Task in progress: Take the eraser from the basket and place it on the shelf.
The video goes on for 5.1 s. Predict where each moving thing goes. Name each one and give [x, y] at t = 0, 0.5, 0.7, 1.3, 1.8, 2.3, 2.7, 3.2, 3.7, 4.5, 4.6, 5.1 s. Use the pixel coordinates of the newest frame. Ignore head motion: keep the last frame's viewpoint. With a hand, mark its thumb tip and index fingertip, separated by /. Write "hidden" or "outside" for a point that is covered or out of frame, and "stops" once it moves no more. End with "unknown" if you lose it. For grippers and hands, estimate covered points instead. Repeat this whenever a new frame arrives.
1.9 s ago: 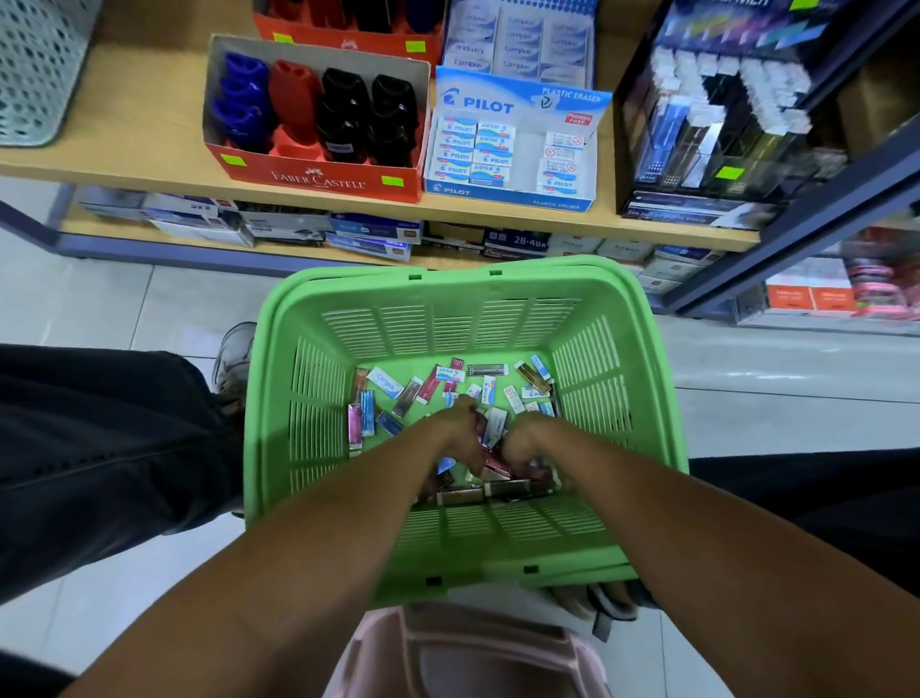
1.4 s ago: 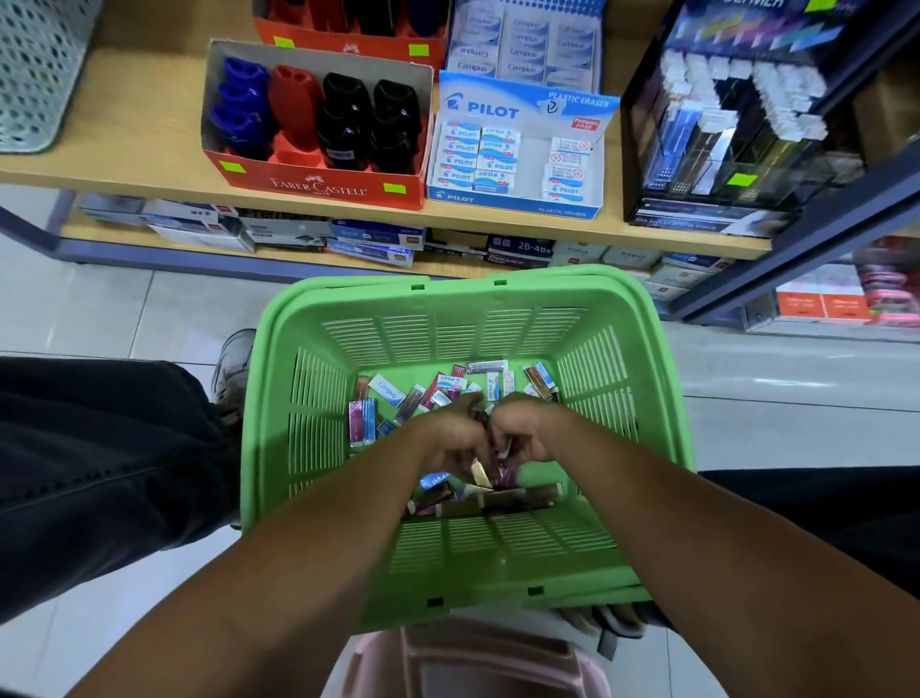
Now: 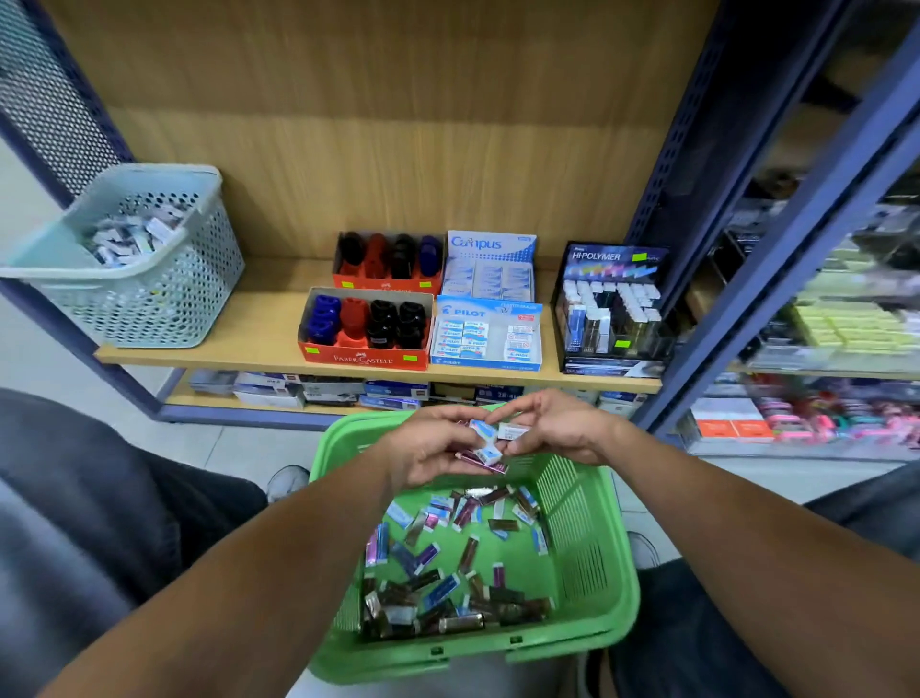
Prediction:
white and blue Pilot eraser: [512, 430] [516, 349] [517, 342] [492, 324] [499, 327] [500, 324] [502, 331] hidden hidden [503, 325] stops
white and blue Campus eraser: [483, 429] [481, 351] [470, 319] [465, 312] hidden hidden hidden hidden [478, 313] [505, 279] [506, 274] [495, 269]
white and blue Pilot eraser: [489, 453] [487, 376] [472, 338] [471, 328] [479, 344] [480, 343] [480, 345] [478, 345] [474, 332] [467, 310] [469, 312] [454, 257]
bunch of pink metallic erasers: [480, 463] [476, 386] [462, 349] [462, 337] [474, 352] [473, 351] [473, 351] [472, 352] [479, 336] [472, 321] [474, 322] [462, 272]
left hand: [480, 452]/[491, 424] [477, 375]/[493, 346] [462, 341]/[475, 312] [468, 328]/[474, 307] [479, 342]/[480, 321] [478, 341]/[478, 323] [478, 342]/[478, 325] [478, 342]/[477, 325] [488, 326]/[485, 307] [468, 321]/[469, 295] [470, 321]/[472, 295] [457, 272]/[457, 250]
right hand: [514, 456]/[491, 428] [520, 354]/[508, 345] [524, 344]/[513, 336] [489, 332]/[492, 323] [519, 327]/[510, 324] [518, 332]/[512, 326] [522, 332]/[507, 325] [525, 335]/[513, 329] [484, 333]/[487, 316] [506, 298]/[511, 284] [509, 287]/[513, 274] [518, 269]/[510, 262]

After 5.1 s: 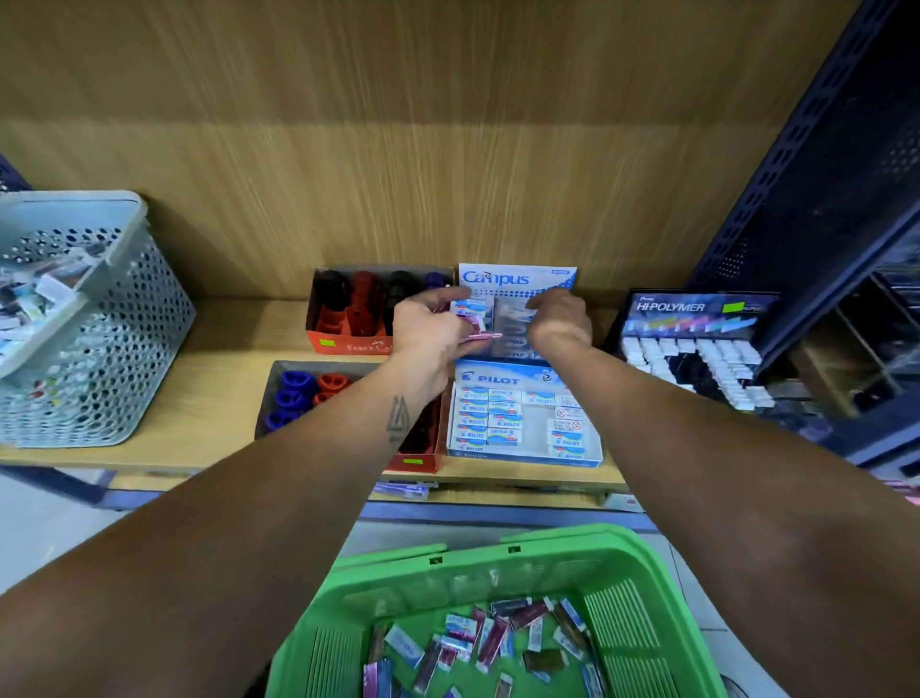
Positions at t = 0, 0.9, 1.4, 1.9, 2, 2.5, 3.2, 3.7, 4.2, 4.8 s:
white and blue Pilot eraser: [470, 315] [494, 314] [527, 316] [530, 368] [540, 398] [526, 439] hidden hidden hidden hidden
bunch of pink metallic erasers: [482, 335] [493, 343] [485, 336] [477, 356] [476, 374] [473, 384] [501, 401] [536, 409] [611, 415] [596, 404]
left hand: [476, 336]/[474, 304] [497, 343]/[497, 306] [480, 333]/[480, 308] [468, 364]/[477, 330] [469, 379]/[479, 343] [470, 390]/[477, 354] [488, 416]/[504, 372] [529, 410]/[533, 388] [579, 430]/[594, 394] [595, 431]/[589, 381]
right hand: [554, 315]/[541, 302] [498, 323]/[497, 307] [536, 326]/[537, 312] [546, 385]/[551, 374] [554, 405]/[557, 396] [539, 443]/[541, 433] [539, 415]/[512, 387] [565, 409]/[562, 393] [631, 401]/[621, 372] [611, 414]/[605, 409]

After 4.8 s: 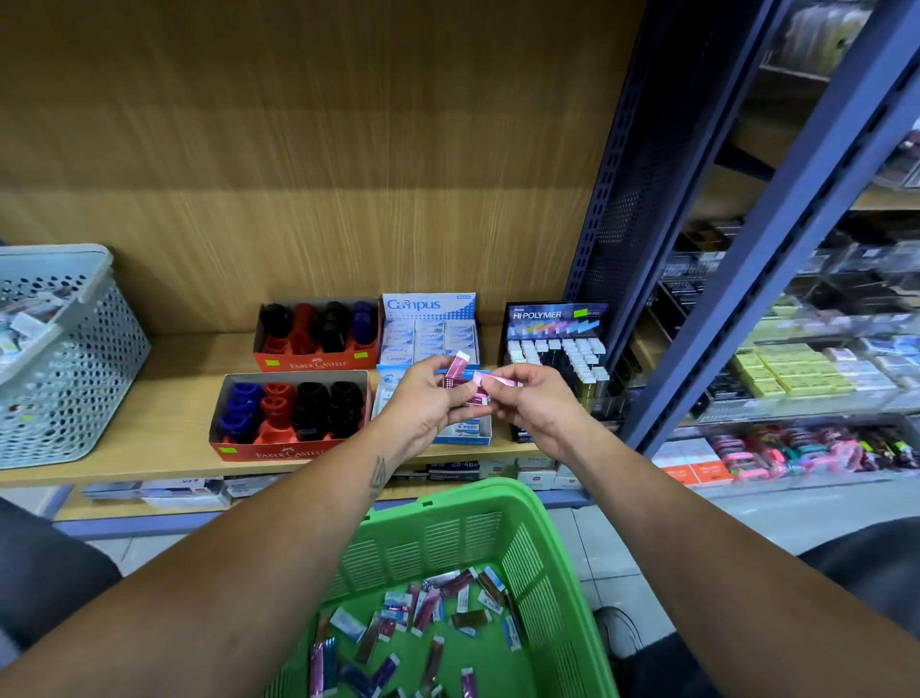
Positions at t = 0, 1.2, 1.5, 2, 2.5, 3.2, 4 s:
bunch of pink metallic erasers: [474, 380] [455, 379] [433, 354] [443, 374] [444, 381] [442, 372] [543, 321]
left hand: [473, 398]/[470, 365] [455, 384]/[464, 391] [426, 361]/[440, 364] [436, 379]/[449, 380] [441, 373]/[457, 375] [422, 365]/[443, 382] [519, 315]/[535, 333]
right hand: [484, 385]/[483, 385] [459, 377]/[469, 362] [438, 381]/[458, 391] [463, 366]/[466, 355] [456, 371]/[449, 344] [444, 376]/[431, 360] [542, 327]/[543, 316]

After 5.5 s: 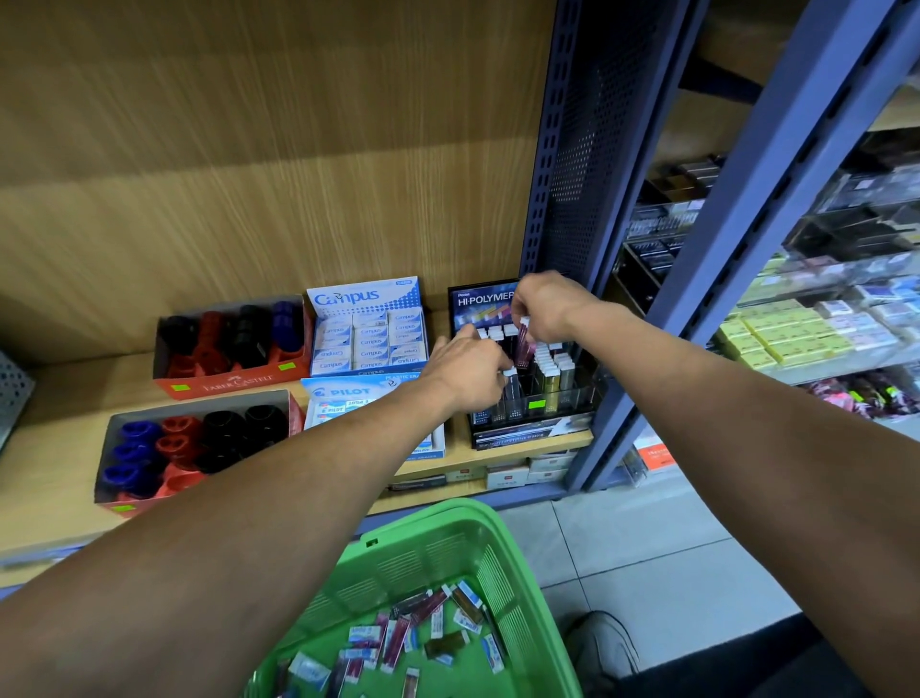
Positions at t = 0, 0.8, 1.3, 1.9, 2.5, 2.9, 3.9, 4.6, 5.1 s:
bunch of pink metallic erasers: [525, 341] [518, 349] [505, 335] hidden hidden hidden hidden hidden hidden
bunch of pink metallic erasers: hidden hidden hidden [393, 640] [393, 640] [393, 640] [395, 634] [396, 642] [383, 623]
left hand: [502, 375]/[513, 362] [499, 378]/[503, 370] [473, 362]/[480, 348] [359, 519]/[374, 515] [346, 681]/[353, 645] [343, 665]/[364, 638] [390, 647]/[382, 656] [399, 657]/[382, 649] [389, 657]/[397, 637]
right hand: [527, 331]/[521, 323] [520, 354]/[507, 337] [534, 343]/[507, 333] [395, 503]/[375, 506] [425, 647]/[425, 618] [437, 617]/[425, 610] [396, 658]/[394, 636] [396, 652]/[408, 652] [387, 663]/[382, 642]

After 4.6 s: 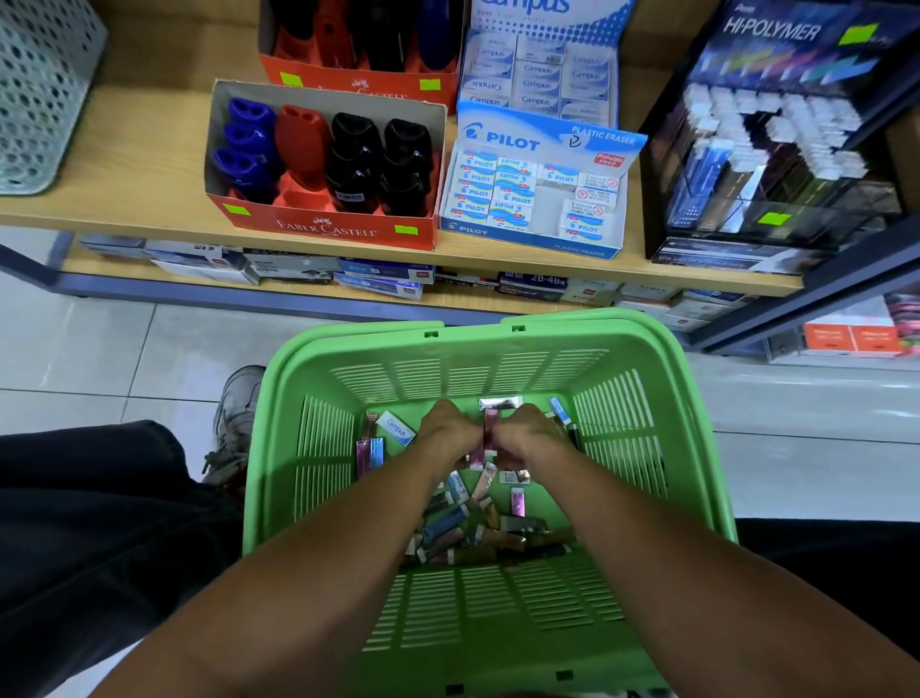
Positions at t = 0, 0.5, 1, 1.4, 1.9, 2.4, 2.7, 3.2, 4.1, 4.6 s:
bunch of pink metallic erasers: [486, 430] [488, 411] [552, 348] [589, 255] [572, 231] [594, 214] [527, 238] [559, 246] [583, 232] [550, 274]
bunch of small white and blue erasers: hidden [476, 443] [522, 386] [529, 292] [514, 297] [492, 302] [499, 327] [487, 310] hidden hidden
left hand: [487, 443]/[469, 432] [487, 441]/[494, 427] [536, 371]/[545, 369] [561, 247]/[572, 268] [545, 263]/[570, 273] [536, 274]/[558, 277] [538, 325]/[558, 297] [518, 309]/[517, 270] [560, 250]/[557, 266] [524, 272]/[534, 294]
right hand: [484, 438]/[494, 442] [489, 445]/[487, 427] [549, 386]/[554, 383] [559, 297]/[576, 290] [545, 272]/[549, 269] [577, 218]/[561, 223] [535, 225]/[524, 228] [565, 238]/[552, 248] [595, 231]/[584, 241] [559, 277]/[557, 266]

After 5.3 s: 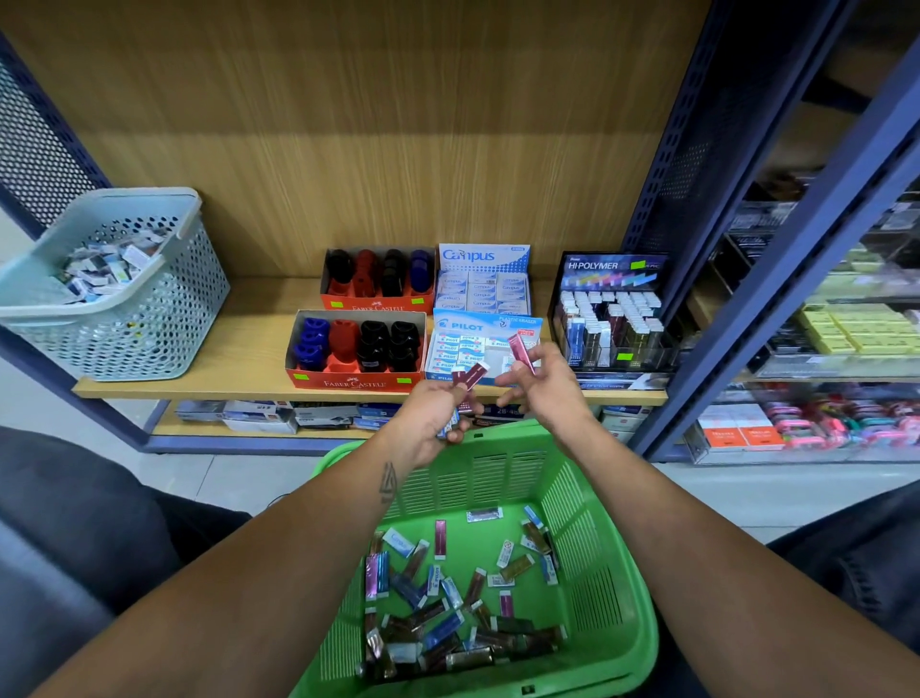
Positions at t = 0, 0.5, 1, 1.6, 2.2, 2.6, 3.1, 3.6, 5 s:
bunch of pink metallic erasers: [512, 358] [480, 387] [491, 385] [552, 348] [633, 306] [624, 316] stops
bunch of small white and blue erasers: [448, 423] [447, 421] [466, 425] [532, 370] hidden hidden hidden hidden hidden
left hand: [465, 392]/[471, 400] [463, 393]/[467, 393] [484, 392]/[495, 397] [553, 347]/[562, 348] [579, 303]/[595, 300] [579, 335]/[604, 328] [578, 333]/[596, 332] [579, 330]/[602, 324] [589, 311]/[595, 325]
right hand: [513, 366]/[518, 362] [498, 397]/[497, 385] [500, 384]/[499, 363] [569, 340]/[546, 322] [646, 303]/[633, 292] [636, 306]/[622, 295] [639, 306]/[616, 288] [640, 304]/[621, 299] [636, 304]/[608, 295]

